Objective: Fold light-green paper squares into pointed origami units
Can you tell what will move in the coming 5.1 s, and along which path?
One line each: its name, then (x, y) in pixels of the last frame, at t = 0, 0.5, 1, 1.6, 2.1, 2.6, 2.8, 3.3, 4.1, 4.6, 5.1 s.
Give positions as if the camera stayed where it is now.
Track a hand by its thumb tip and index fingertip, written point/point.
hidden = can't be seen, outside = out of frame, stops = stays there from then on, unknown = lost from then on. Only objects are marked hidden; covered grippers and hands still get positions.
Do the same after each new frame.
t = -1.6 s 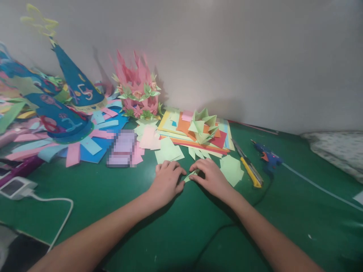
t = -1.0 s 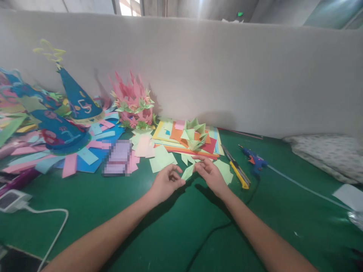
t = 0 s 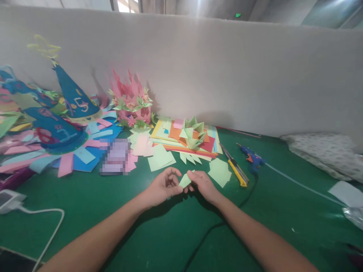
pointed light-green origami unit: (185, 181) (185, 173) (184, 170) (209, 150) (203, 162) (194, 162) stops
light-green paper sheet: (159, 158) (159, 158) (159, 158) (159, 158) (159, 158) (160, 154) (160, 154) (171, 171) (172, 171) (166, 181) (172, 182)
light-green paper sheet: (171, 159) (171, 159) (171, 159) (171, 159) (171, 159) (171, 159) (171, 159) (171, 159) (171, 159) (170, 159) (163, 159)
left hand: (186, 189)/(179, 177) (184, 183)/(176, 175) (183, 185)/(179, 177) (172, 179)/(176, 175) (165, 172)/(171, 170) (169, 174)/(169, 164) (169, 174)/(169, 164) (172, 177)/(170, 167) (172, 174)/(171, 170) (157, 158)/(158, 157) (158, 160)/(159, 150)
right hand: (187, 170)/(185, 189) (181, 183)/(181, 183) (182, 178)/(185, 181) (206, 156)/(207, 157) (209, 164)/(203, 167) (202, 170)/(200, 165) (204, 168)/(200, 163) (205, 162)/(202, 163) (202, 162)/(199, 163) (179, 186)/(173, 177) (190, 175)/(184, 174)

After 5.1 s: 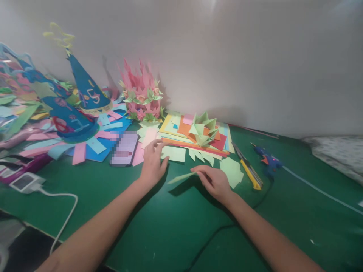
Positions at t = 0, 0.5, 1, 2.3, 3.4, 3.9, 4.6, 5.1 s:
light-green paper sheet: (181, 178) (179, 183) (181, 184) (190, 180) (187, 182) (188, 182) (185, 174) (184, 171)
left hand: (166, 155)/(168, 145) (185, 176)/(180, 173) (186, 177)/(184, 175) (190, 181)/(185, 172) (187, 180)/(188, 176) (190, 181)/(182, 177) (188, 174)/(179, 172) (185, 170)/(176, 171)
right hand: (199, 172)/(193, 172) (196, 178)/(193, 175) (192, 176)/(195, 177) (189, 174)/(190, 176) (192, 169)/(197, 175) (193, 169)/(197, 173) (186, 176)/(193, 187) (185, 178)/(194, 187)

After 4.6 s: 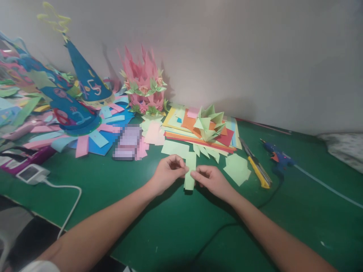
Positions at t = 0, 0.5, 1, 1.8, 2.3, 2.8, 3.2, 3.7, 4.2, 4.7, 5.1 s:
light-green paper sheet: (190, 172) (189, 168) (189, 168) (178, 170) (176, 173) stops
left hand: (192, 170)/(182, 168) (189, 166)/(180, 167) (188, 166)/(188, 165) (174, 169)/(179, 166) (174, 170)/(179, 170) (173, 170)/(178, 170) (173, 172)/(178, 171) (171, 173)/(174, 173) (172, 174)/(173, 177) (175, 176)/(173, 177) (174, 176)/(173, 171)
right hand: (190, 172)/(197, 183) (189, 174)/(198, 183) (190, 175)/(200, 184) (188, 176)/(190, 181) (189, 177)/(180, 172) (186, 195)/(175, 195) (188, 179)/(179, 177) (186, 173)/(179, 169) (187, 173)/(179, 168) (188, 168)/(179, 164) (188, 173)/(179, 169)

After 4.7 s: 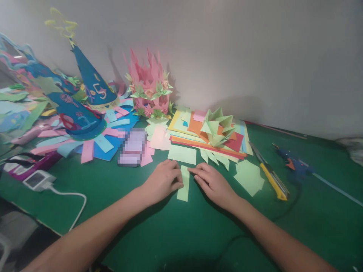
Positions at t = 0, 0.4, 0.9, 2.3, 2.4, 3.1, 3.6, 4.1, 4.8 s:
light-green paper sheet: (184, 184) (184, 182) (185, 184) (193, 176) (193, 177) (194, 188) (191, 191) (196, 194) (196, 194)
left hand: (182, 183)/(180, 184) (181, 184)/(180, 178) (182, 186)/(184, 174) (186, 179)/(184, 163) (186, 179)/(184, 165) (186, 179)/(183, 168) (177, 174)/(185, 176) (186, 190)/(186, 187) (184, 189)/(183, 188)
right hand: (196, 176)/(186, 171) (196, 181)/(186, 177) (194, 175)/(189, 166) (197, 180)/(201, 177) (194, 180)/(199, 178) (193, 178)/(192, 175) (193, 178)/(191, 173) (194, 175)/(191, 176) (194, 180)/(189, 182)

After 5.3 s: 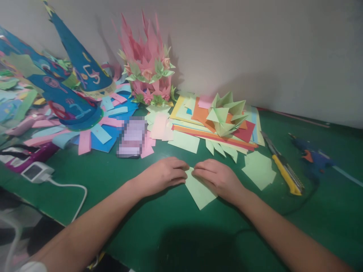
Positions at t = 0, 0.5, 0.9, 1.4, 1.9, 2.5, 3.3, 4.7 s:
left hand: (186, 179)/(186, 180) (186, 180)/(190, 174) (186, 180)/(191, 176) (187, 179)/(189, 178) (186, 179)/(188, 178) (186, 181)/(186, 176) (187, 176)/(191, 174) (187, 175)/(186, 174)
right hand: (198, 173)/(193, 175) (199, 174)/(193, 174) (199, 174)/(192, 175) (202, 167)/(197, 167) (197, 168)/(195, 170) (197, 171)/(191, 171) (197, 173)/(193, 173) (195, 173)/(195, 171)

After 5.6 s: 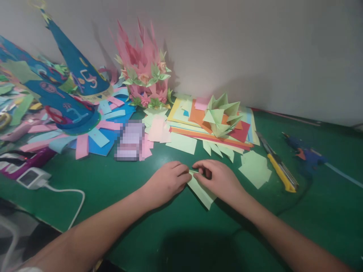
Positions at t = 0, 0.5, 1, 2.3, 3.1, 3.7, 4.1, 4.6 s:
right hand: (197, 172)/(195, 172) (199, 172)/(200, 176) (197, 177)/(196, 178) (197, 171)/(197, 175) (198, 178)/(196, 179) (197, 178)/(195, 180) (198, 176)/(196, 179) (202, 179)/(197, 177)

